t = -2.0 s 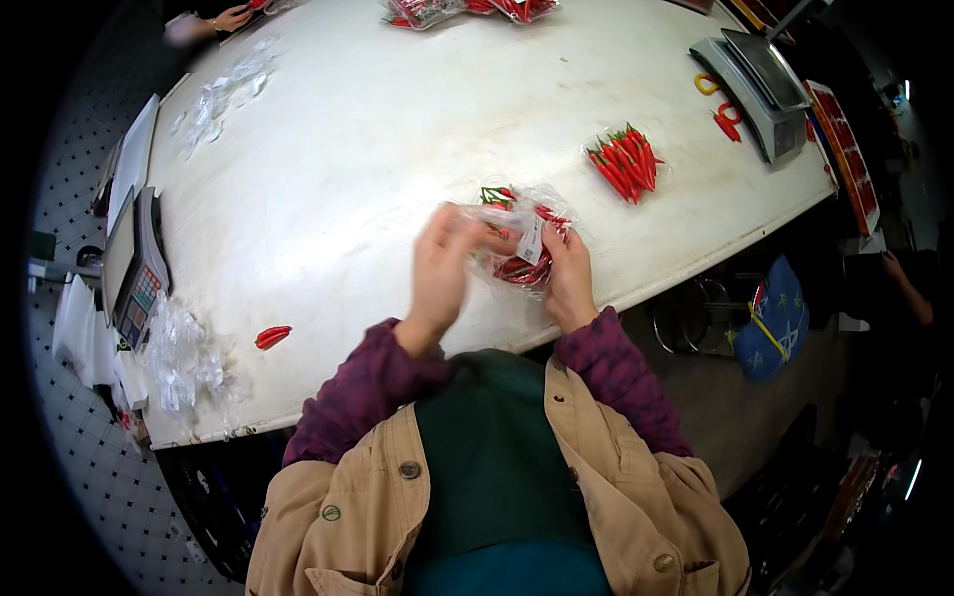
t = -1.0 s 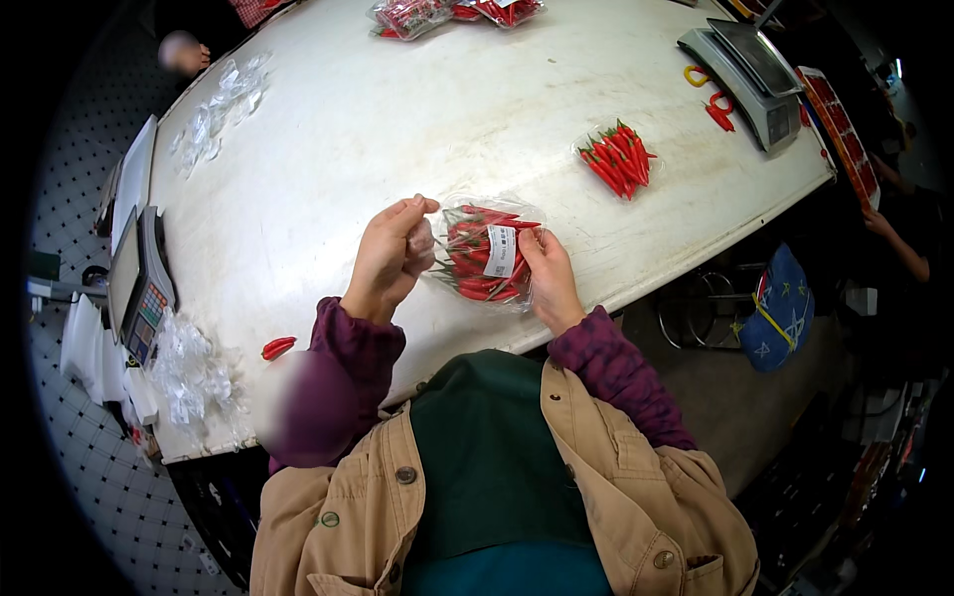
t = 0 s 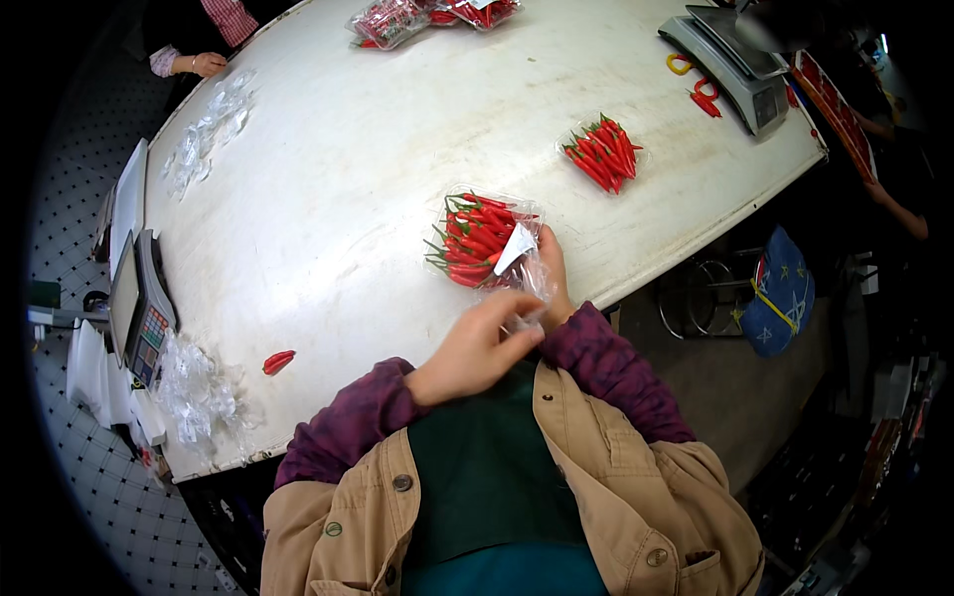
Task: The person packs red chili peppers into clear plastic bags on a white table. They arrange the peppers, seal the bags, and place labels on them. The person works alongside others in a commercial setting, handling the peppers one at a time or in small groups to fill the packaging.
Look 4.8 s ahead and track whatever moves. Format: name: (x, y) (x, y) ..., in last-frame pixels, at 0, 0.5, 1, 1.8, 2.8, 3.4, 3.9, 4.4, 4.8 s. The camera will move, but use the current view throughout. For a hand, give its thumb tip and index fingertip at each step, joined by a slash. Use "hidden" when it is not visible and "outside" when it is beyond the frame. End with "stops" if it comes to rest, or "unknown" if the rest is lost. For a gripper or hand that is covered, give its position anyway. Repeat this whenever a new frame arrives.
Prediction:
clear tray of red chilies: (480, 240) (460, 251) (457, 246) (447, 250) (434, 249) (432, 248) (427, 245) (419, 257) (418, 261)
clear plastic wrap with label: (519, 262) (499, 272) (490, 228) (510, 244) (499, 220) (494, 234) (490, 236) (503, 238) (503, 238)
left hand: (536, 335)/(538, 304) (393, 237)/(428, 242) (409, 232)/(436, 226) (409, 240)/(421, 238) (394, 238)/(403, 239) (469, 267)/(449, 240) (450, 263)/(440, 254) (408, 258)/(405, 250) (361, 270)/(356, 259)
right hand: (520, 227)/(513, 228) (506, 222)/(501, 223) (490, 247)/(508, 231) (531, 218)/(529, 225) (527, 248)/(513, 238) (496, 257)/(499, 252) (481, 288)/(497, 277) (433, 255)/(441, 250) (433, 264)/(426, 250)

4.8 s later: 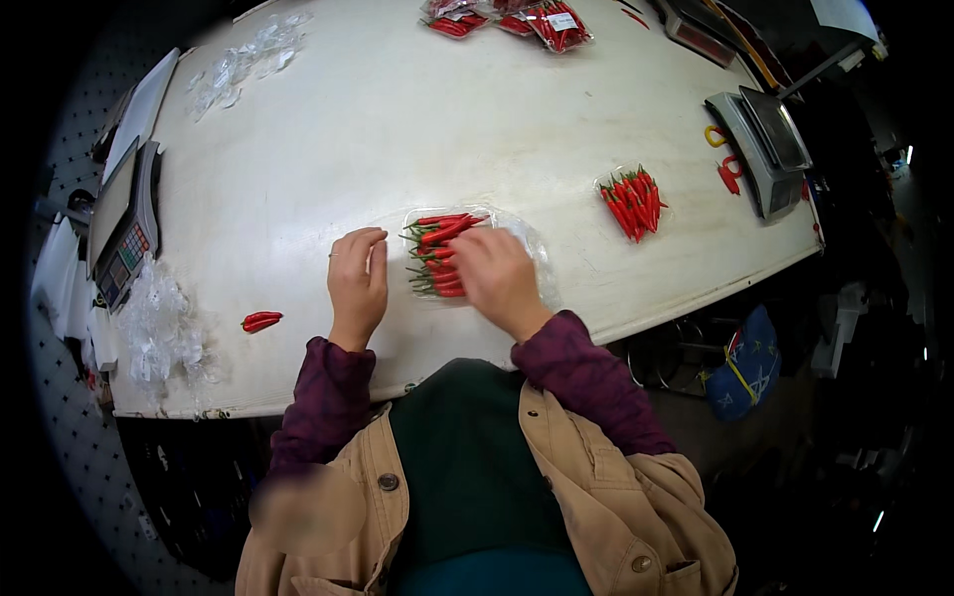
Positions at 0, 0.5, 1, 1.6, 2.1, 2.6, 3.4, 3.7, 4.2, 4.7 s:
clear tray of red chilies: (447, 253) (457, 249) (461, 254) (460, 253) (458, 221) (519, 216) (562, 222) (610, 211) (661, 184) (661, 184)
clear plastic wrap with label: (531, 253) (507, 253) (516, 254) (516, 285) (497, 297) (440, 324) (354, 268) (178, 288) (182, 300) (182, 300)
clear tray of red chilies: (632, 203) (632, 203) (632, 203) (632, 203) (632, 203) (632, 203) (632, 203) (653, 190) (697, 169) (697, 169)
left hand: (384, 246)/(382, 234) (487, 264)/(457, 205) (486, 272)/(465, 211) (486, 301)/(484, 216) (468, 260)/(469, 204) (504, 234)/(509, 170) (340, 270)/(344, 261) (188, 294)/(179, 279) (403, 202)/(396, 180) unknown
right hand: (460, 261)/(459, 245) (496, 210)/(503, 205) (502, 207)/(511, 207) (516, 282)/(522, 251) (517, 303)/(507, 286) (514, 286)/(523, 276) (540, 275)/(554, 276) (588, 253)/(601, 255) (582, 134)/(589, 137) (564, 52)/(556, 58)

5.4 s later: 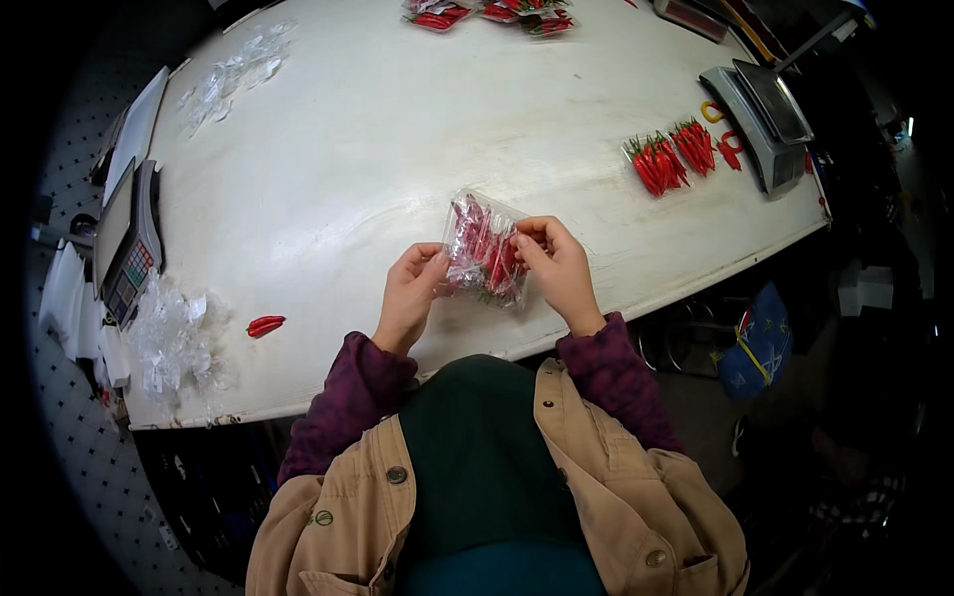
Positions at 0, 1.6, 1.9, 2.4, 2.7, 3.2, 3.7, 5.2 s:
clear tray of red chilies: (486, 250) (455, 257) (456, 258) (485, 255) (482, 259) (471, 262) (478, 241) (496, 276)
clear plastic wrap with label: (483, 247) (472, 260) (472, 261) (484, 253) (479, 254) (460, 254) (475, 235) (487, 284)
left hand: (441, 255)/(449, 250) (438, 287)/(427, 253) (433, 284)/(425, 252) (442, 267)/(444, 229) (442, 273)/(447, 260) (372, 205)/(381, 208) (387, 225)/(422, 218) (407, 253)/(432, 260)
right hand: (518, 236)/(516, 241) (568, 239)/(558, 243) (552, 234)/(543, 237) (522, 252)/(500, 233) (510, 258)/(494, 236) (510, 265)/(498, 235) (501, 280)/(478, 266) (533, 272)/(518, 248)

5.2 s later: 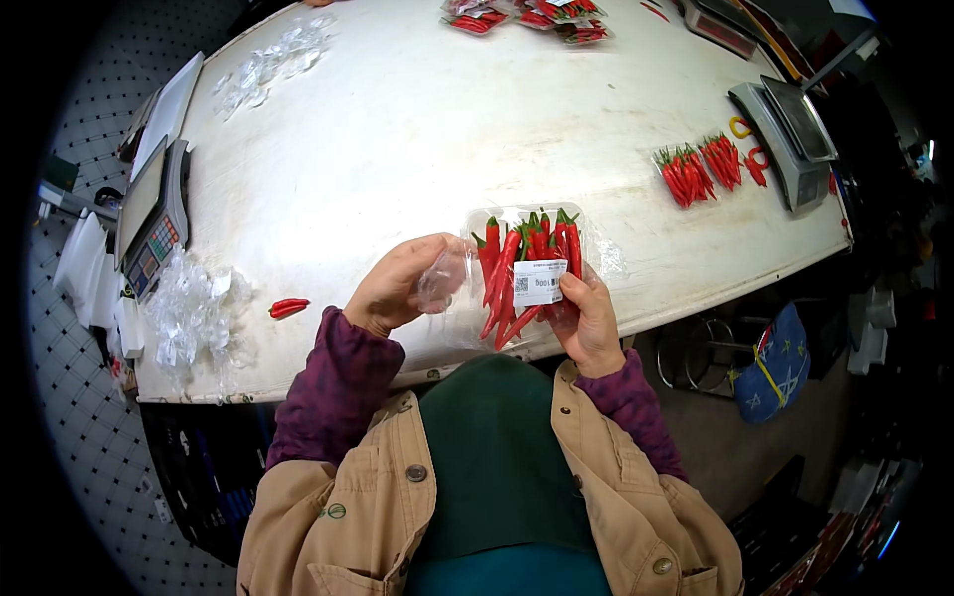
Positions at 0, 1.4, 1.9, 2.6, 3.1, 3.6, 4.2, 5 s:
clear tray of red chilies: (528, 273) (499, 314) (493, 310) (473, 305) (477, 321) (467, 296) (460, 274) (483, 271)
clear plastic wrap with label: (519, 279) (490, 314) (488, 312) (483, 304) (489, 323) (478, 297) (471, 286) (484, 284)
left hand: (442, 243)/(465, 252) (462, 281)/(483, 272) (461, 279)/(472, 273) (444, 290)/(452, 278) (459, 314)/(456, 286) (450, 294)/(443, 269) (438, 268)/(433, 253) (456, 259)/(457, 244)
right hand: (564, 272)/(549, 249) (519, 286)/(494, 274) (523, 277)/(516, 273) (571, 245)/(554, 258) (548, 257)/(545, 266) (532, 284)/(544, 268) (521, 309)/(524, 302) (525, 235)/(513, 239)

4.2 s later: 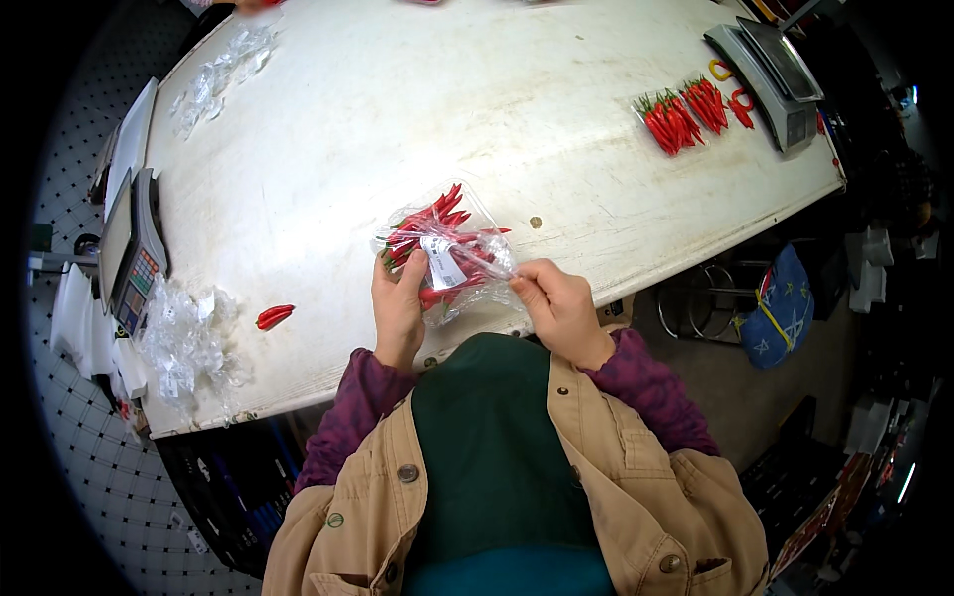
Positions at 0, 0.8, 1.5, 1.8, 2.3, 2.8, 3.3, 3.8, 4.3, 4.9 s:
clear tray of red chilies: (443, 253) (466, 247) (494, 252) (514, 240) (525, 216) (553, 209) (581, 199) stops
clear plastic wrap with label: (455, 265) (469, 261) (480, 263) (468, 263) (479, 245) (467, 227) (380, 203) (418, 254) stops
left hand: (419, 251)/(412, 236) (436, 239)/(435, 222) (434, 222)/(429, 218) (386, 224)/(383, 221) (445, 238)/(436, 206) (464, 266)/(467, 268) (399, 211)/(399, 204) (480, 284)/(496, 270) stops
right hand: (511, 283)/(513, 276) (506, 203)/(494, 209) (521, 220)/(506, 224) (546, 211)/(529, 215) (565, 193)/(548, 192) (590, 192)/(574, 190) (618, 185)/(601, 185) (622, 206)/(628, 200) (599, 185)/(599, 177) (607, 165)/(606, 159)

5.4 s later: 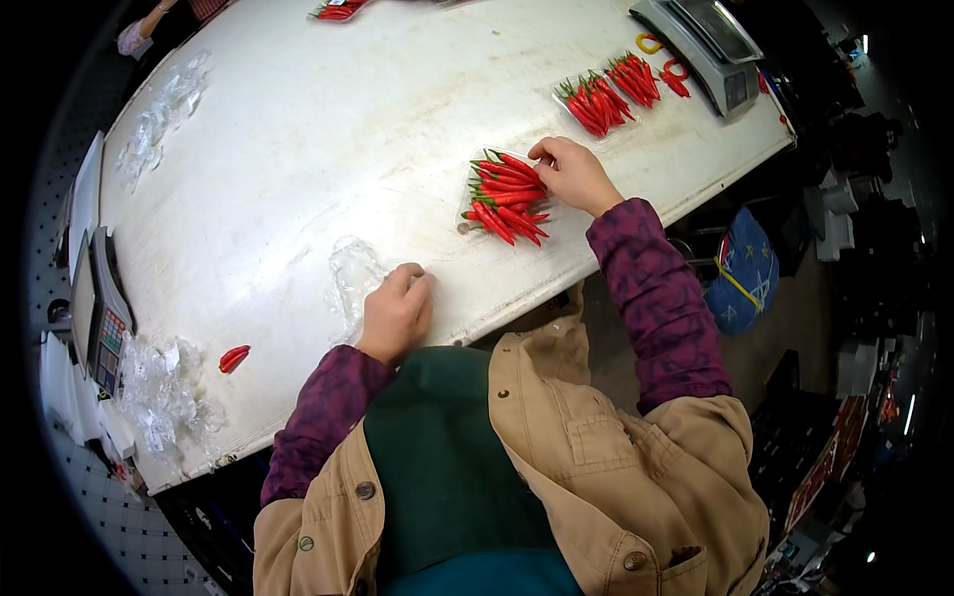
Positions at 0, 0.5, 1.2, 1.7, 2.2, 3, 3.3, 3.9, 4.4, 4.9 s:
right hand: (539, 167)/(535, 162) (539, 243)/(534, 219) (502, 238)/(513, 232) (508, 227)/(509, 225) (536, 187)/(533, 180) (546, 235)/(550, 229) (542, 233)/(548, 228) (530, 224)/(534, 213) (496, 209)/(505, 172) (462, 228)/(470, 168)

